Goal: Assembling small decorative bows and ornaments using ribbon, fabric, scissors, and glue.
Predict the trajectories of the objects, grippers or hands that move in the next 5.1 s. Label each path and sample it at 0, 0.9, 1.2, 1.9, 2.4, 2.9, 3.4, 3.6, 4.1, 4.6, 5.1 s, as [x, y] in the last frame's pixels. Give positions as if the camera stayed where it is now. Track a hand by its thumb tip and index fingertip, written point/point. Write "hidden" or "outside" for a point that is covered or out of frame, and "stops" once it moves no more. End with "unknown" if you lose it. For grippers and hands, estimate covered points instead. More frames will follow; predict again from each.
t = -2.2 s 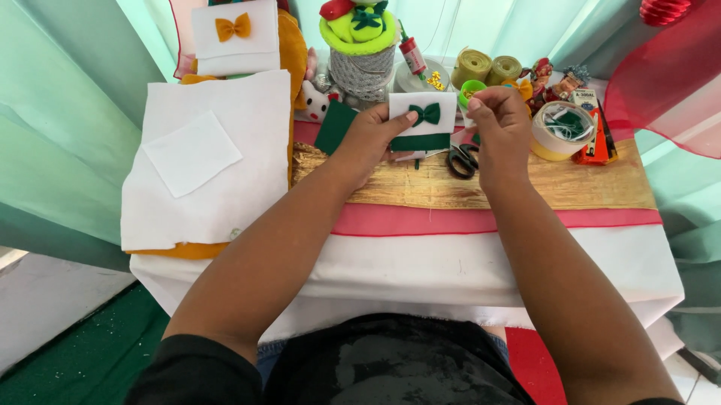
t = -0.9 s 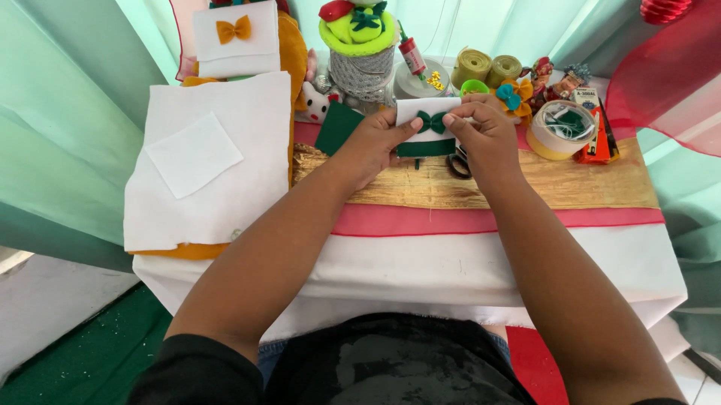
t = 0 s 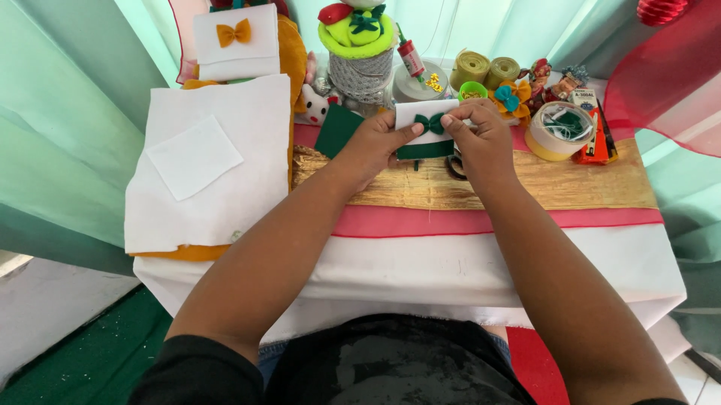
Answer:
white felt pouch with green bow: [426, 127] [420, 126] [425, 125] [423, 124] [408, 107] [410, 117] [359, 170] [361, 170] [364, 185] stops
white thread spool: [407, 155] [407, 155] [407, 155] [407, 155] [407, 155] [407, 155] [407, 155] [407, 155] [411, 152] [407, 135] [428, 129]
left hand: [425, 123]/[425, 117] [418, 122]/[417, 114] [425, 124]/[423, 113] [433, 128]/[425, 121] [413, 108]/[405, 100] [417, 125]/[405, 109] [356, 193]/[323, 138] [364, 191]/[325, 137] [400, 153]/[400, 146] [402, 148]/[412, 120] [422, 141]/[426, 108]
right hand: [446, 117]/[448, 120] [430, 126]/[434, 124] [435, 124]/[440, 122] [431, 128]/[434, 124] [466, 107]/[468, 107] [480, 99]/[439, 126] [428, 134]/[429, 141] [438, 141]/[438, 141] [434, 160]/[446, 164] [437, 157]/[441, 155] [438, 139]/[438, 141]

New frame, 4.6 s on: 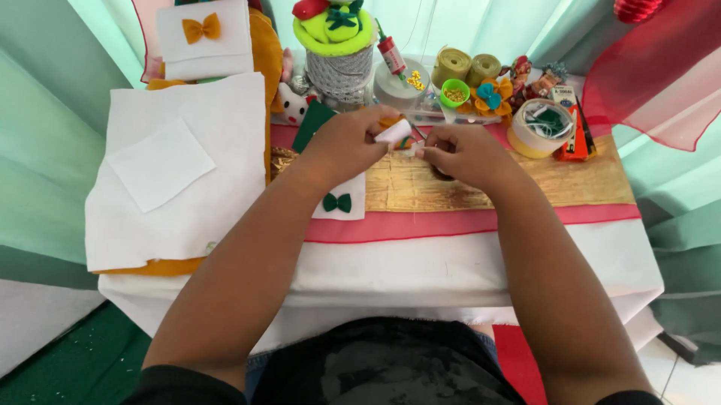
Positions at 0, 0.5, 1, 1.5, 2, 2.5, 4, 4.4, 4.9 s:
white thread spool: [393, 134] [414, 127] [411, 124] [409, 134] [393, 116] [394, 117] [367, 93] [373, 93] [399, 95]
thin green felt scrap: [403, 163] [403, 163] [403, 163] [403, 163] [403, 163] [403, 163] hidden hidden [446, 79]
left hand: [388, 147]/[398, 118] [409, 139]/[412, 105] [394, 121]/[404, 93] [417, 142]/[411, 113] [402, 122]/[382, 99] [398, 127]/[400, 89] [364, 90]/[371, 80] [372, 95]/[382, 75] [399, 107]/[410, 84]
right hand: [424, 155]/[428, 153] [425, 137]/[425, 139] [419, 141]/[438, 71] [432, 110]/[424, 98] [408, 134]/[410, 126] [486, 86]/[483, 91] [558, 77]/[562, 76] [525, 63]/[531, 56] [454, 71]/[458, 58]

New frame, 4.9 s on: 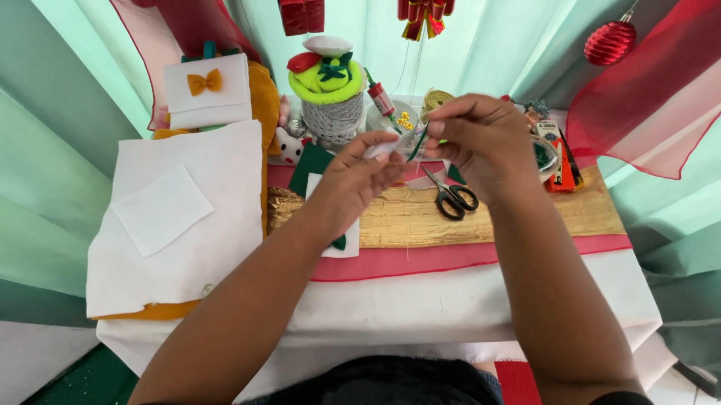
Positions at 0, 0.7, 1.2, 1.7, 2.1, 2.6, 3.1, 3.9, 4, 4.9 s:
white thread spool: [383, 146] [382, 147] [379, 147] [380, 149] [371, 146] [356, 137] [347, 136] stops
thin green felt scrap: [418, 143] [509, 105] hidden hidden hidden hidden hidden hidden hidden hidden
strip of clear tape: [426, 180] [426, 180] [426, 180] [426, 180] [426, 180] [426, 180] [433, 178] [426, 171] [428, 168] [408, 157]
left hand: [384, 157]/[393, 135] [382, 158]/[391, 147] [375, 152]/[386, 142] [377, 153]/[392, 134] [368, 150]/[382, 132] [352, 137]/[360, 121] [344, 135]/[351, 119] stops
right hand: [432, 126]/[435, 114] [533, 86]/[540, 80] [550, 132]/[542, 128] [511, 162]/[520, 149] [527, 156]/[527, 163] [496, 137]/[493, 142] [448, 166]/[466, 180] [439, 140]/[430, 130] [444, 133]/[437, 125] [417, 155]/[419, 153]

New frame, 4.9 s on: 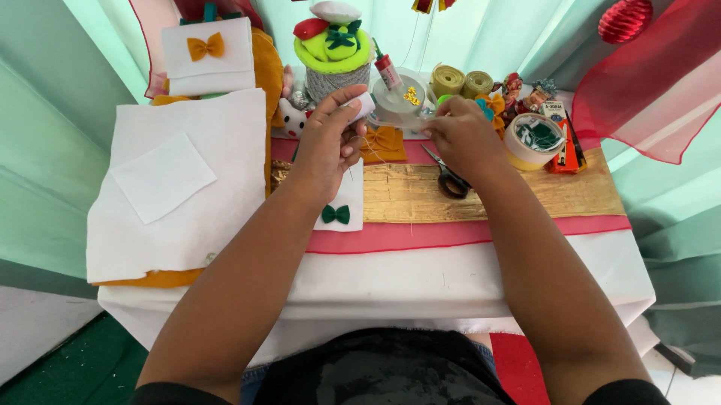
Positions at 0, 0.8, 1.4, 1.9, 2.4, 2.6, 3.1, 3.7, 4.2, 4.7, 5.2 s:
strip of clear tape: [419, 127] [390, 126] [398, 118] [388, 132] [384, 100] [383, 106] [376, 122] hidden hidden hidden hidden
right hand: [424, 131]/[425, 128] [407, 126]/[414, 129] [422, 130]/[423, 137] [399, 133]/[409, 137] [398, 103]/[406, 105] [395, 114]/[400, 115] [387, 128]/[392, 127] [381, 124]/[386, 122] [388, 123]/[393, 122] [387, 112]/[396, 112] [391, 108]/[393, 82]

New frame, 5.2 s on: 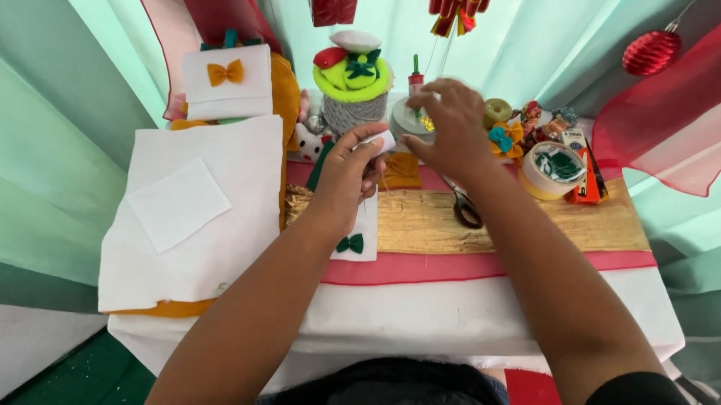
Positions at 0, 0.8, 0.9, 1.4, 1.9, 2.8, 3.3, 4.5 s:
white thread spool: [379, 143] [380, 143] [380, 143] [381, 142] [382, 143] [383, 145] [386, 147] [366, 132]
red glue bottle with green nozzle: [416, 83] [416, 83] [416, 83] [416, 83] [416, 83] [422, 87] [428, 87] [421, 102]
left hand: [379, 142]/[385, 128] [382, 143]/[391, 128] [381, 143]/[390, 127] [383, 143]/[393, 130] [384, 145]/[392, 129] [386, 146]/[395, 131] [389, 148]/[398, 133] [367, 133]/[373, 119]
right hand: [408, 134]/[411, 109] [400, 135]/[410, 83] [390, 128]/[407, 82] [397, 119]/[406, 84] [451, 75]/[455, 69] [418, 102]/[420, 46] [421, 105]/[426, 62] [455, 145]/[429, 127]

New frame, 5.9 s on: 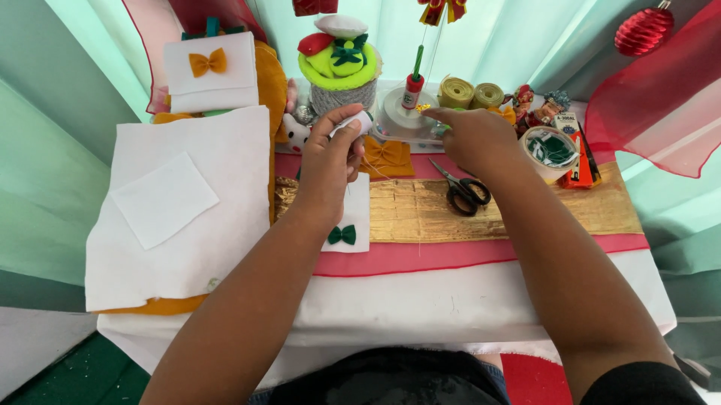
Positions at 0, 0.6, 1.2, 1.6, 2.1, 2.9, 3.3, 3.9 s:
white thread spool: [354, 125] [344, 116] [347, 120] [344, 121] [347, 121] [324, 111] [319, 109] [332, 115]
orange felt pouch with bow: [388, 158] [388, 158] [374, 165] [378, 164] [385, 157] [381, 152] [391, 157] [386, 156]
left hand: [355, 125]/[359, 110] [341, 115]/[348, 100] [347, 117]/[352, 103] [344, 118]/[348, 104] [346, 119]/[351, 105] [326, 112]/[324, 92] [320, 111]/[319, 90] [333, 116]/[336, 101]
right hand: [450, 132]/[426, 112] [399, 162]/[387, 145] [386, 166]/[379, 147] [393, 165]/[402, 151] [395, 158]/[401, 135] [377, 157]/[388, 162] [412, 151]/[409, 153] [395, 162]/[402, 165]

